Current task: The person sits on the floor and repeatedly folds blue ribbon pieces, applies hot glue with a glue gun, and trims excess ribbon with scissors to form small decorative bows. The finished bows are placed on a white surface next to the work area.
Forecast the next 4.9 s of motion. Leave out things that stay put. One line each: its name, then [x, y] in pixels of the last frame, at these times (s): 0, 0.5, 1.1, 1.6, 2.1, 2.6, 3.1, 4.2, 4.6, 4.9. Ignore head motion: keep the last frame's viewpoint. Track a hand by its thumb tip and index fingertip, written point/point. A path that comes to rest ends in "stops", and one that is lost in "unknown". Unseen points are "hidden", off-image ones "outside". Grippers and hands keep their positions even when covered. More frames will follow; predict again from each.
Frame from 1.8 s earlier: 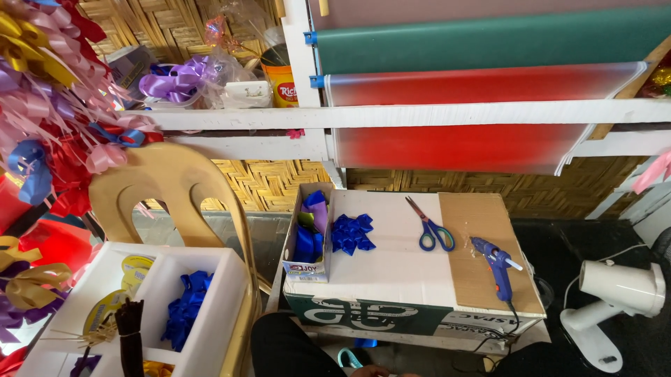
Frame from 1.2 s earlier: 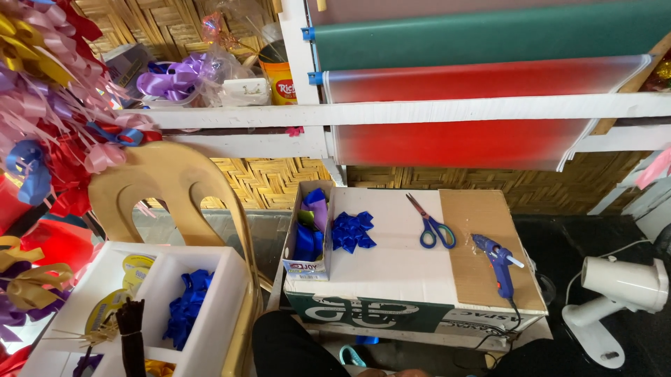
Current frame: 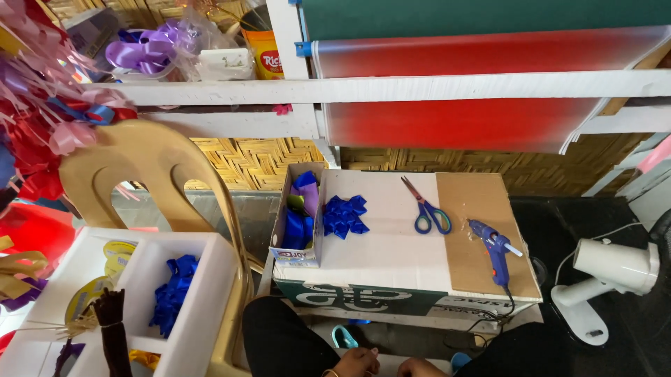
blue ribbon piece: [359, 322] [359, 322] [359, 322] [359, 322] [359, 322] [359, 322] [359, 322] hidden hidden [409, 337]
gray plastic stool: hidden [385, 369] [388, 375] [380, 353] outside outside outside stops
left hand: [378, 344]/[378, 365] [363, 361]/[375, 353] [382, 374]/[373, 333] outside/[360, 364] outside/[361, 360] outside outside outside outside [328, 337]/[325, 328]
right hand: [393, 374]/[396, 376] [391, 367]/outside [395, 370]/[402, 346] outside/[399, 358] outside outside outside outside outside/[393, 375] [410, 333]/[418, 342]

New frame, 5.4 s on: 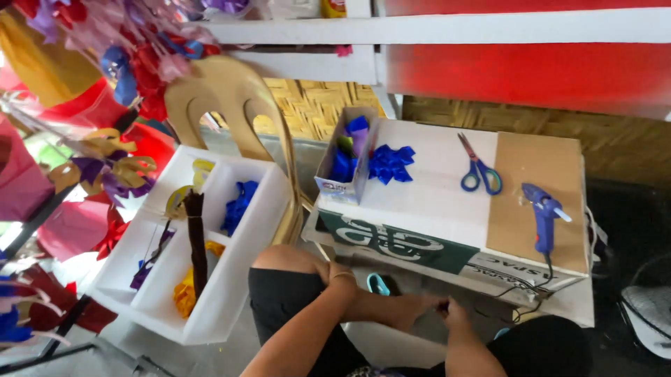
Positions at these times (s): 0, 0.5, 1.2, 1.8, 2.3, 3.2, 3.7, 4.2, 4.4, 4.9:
blue ribbon piece: [438, 297] [431, 298] [373, 327] [326, 290] [328, 261] [320, 236] [368, 270] [431, 219] stops
blue hot glue gun: [544, 212] [544, 212] [544, 212] [544, 212] [544, 212] [544, 212] [544, 212] [544, 212] [552, 210] [505, 213]
gray plastic stool: [393, 346] [393, 346] [393, 346] [393, 346] [398, 337] [410, 306] [419, 304] stops
left hand: [348, 287]/[344, 282] [347, 276]/[342, 276] [373, 319]/[379, 318] [325, 299]/[323, 283] [331, 276]/[321, 256] [327, 244]/[314, 231] [364, 272]/[365, 259] [426, 225]/[429, 215] [425, 225]/[430, 216] [428, 231]/[433, 216]
right hand: [450, 292]/[443, 298] [441, 288]/[443, 289] [406, 304]/[403, 300] [430, 298]/[433, 316] [402, 349]/[421, 339] [423, 313]/[440, 304] [448, 329]/[448, 328] [584, 255]/[589, 251] [539, 230]/[557, 240] [500, 227]/[502, 233]

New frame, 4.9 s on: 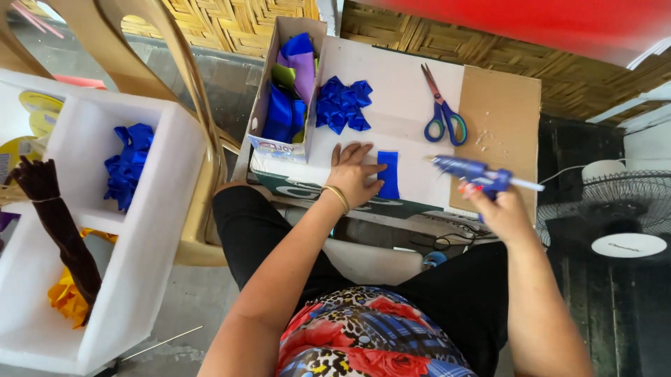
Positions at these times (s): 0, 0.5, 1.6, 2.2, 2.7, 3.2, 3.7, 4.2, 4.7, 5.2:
blue hot glue gun: [477, 175] [436, 175] [436, 172] [437, 180] [436, 188] [528, 162] [512, 158] stops
left hand: [382, 184]/[386, 166] [381, 184]/[386, 166] [382, 183]/[386, 167] [382, 183]/[386, 167] [382, 183]/[386, 167] [382, 183]/[386, 168] [383, 183]/[385, 166] [384, 181]/[385, 163] [379, 194]/[387, 180] [385, 184]/[383, 180]
right hand: [464, 187]/[465, 191] [430, 191]/[445, 189] [430, 186]/[444, 184] [429, 194]/[442, 189] [429, 200]/[443, 197] [523, 164]/[512, 167] [496, 199]/[511, 202] [395, 197]/[396, 194] [399, 198]/[400, 196] [406, 193]/[402, 189]

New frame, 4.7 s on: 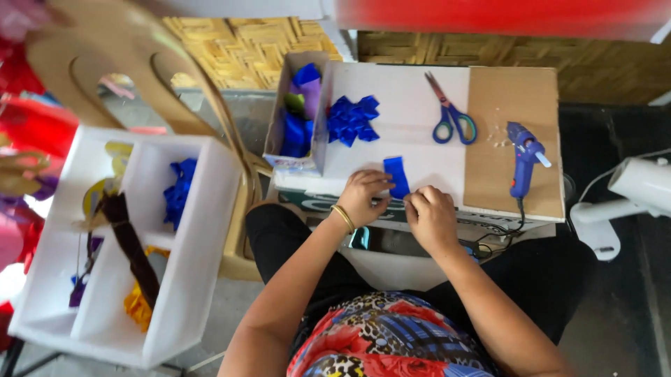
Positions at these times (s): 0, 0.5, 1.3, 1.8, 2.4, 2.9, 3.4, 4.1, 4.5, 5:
left hand: [390, 201]/[395, 187] [396, 192]/[393, 188] [396, 189]/[387, 186] [394, 186]/[387, 171] [396, 187]/[398, 165] [396, 187]/[399, 171] stops
right hand: [406, 202]/[407, 201] [412, 197]/[407, 193] [407, 206]/[404, 194] [407, 164]/[406, 147] [409, 165]/[407, 166] [411, 167]/[408, 169] [415, 183]/[407, 175] [403, 190]/[404, 188] [401, 190]/[407, 187] [409, 189]/[413, 189]

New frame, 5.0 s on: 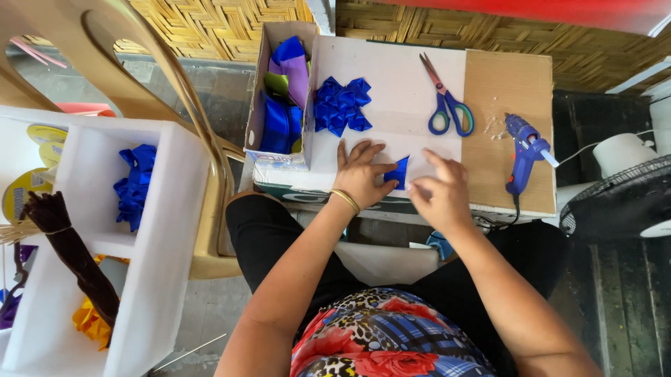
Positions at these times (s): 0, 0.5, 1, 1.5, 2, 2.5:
blue ribbon piece: [397, 174] [396, 174] [393, 176] [394, 176] [389, 173] [404, 229]
left hand: [395, 184]/[396, 168] [394, 183]/[396, 166] [393, 182]/[392, 166] [395, 182]/[391, 168] [391, 181]/[389, 163] [400, 240]/[394, 228]
right hand: [410, 185]/[414, 185] [407, 158]/[410, 157] [404, 171]/[401, 169] [412, 180]/[403, 180] [425, 183]/[414, 171] [424, 232]/[419, 228]

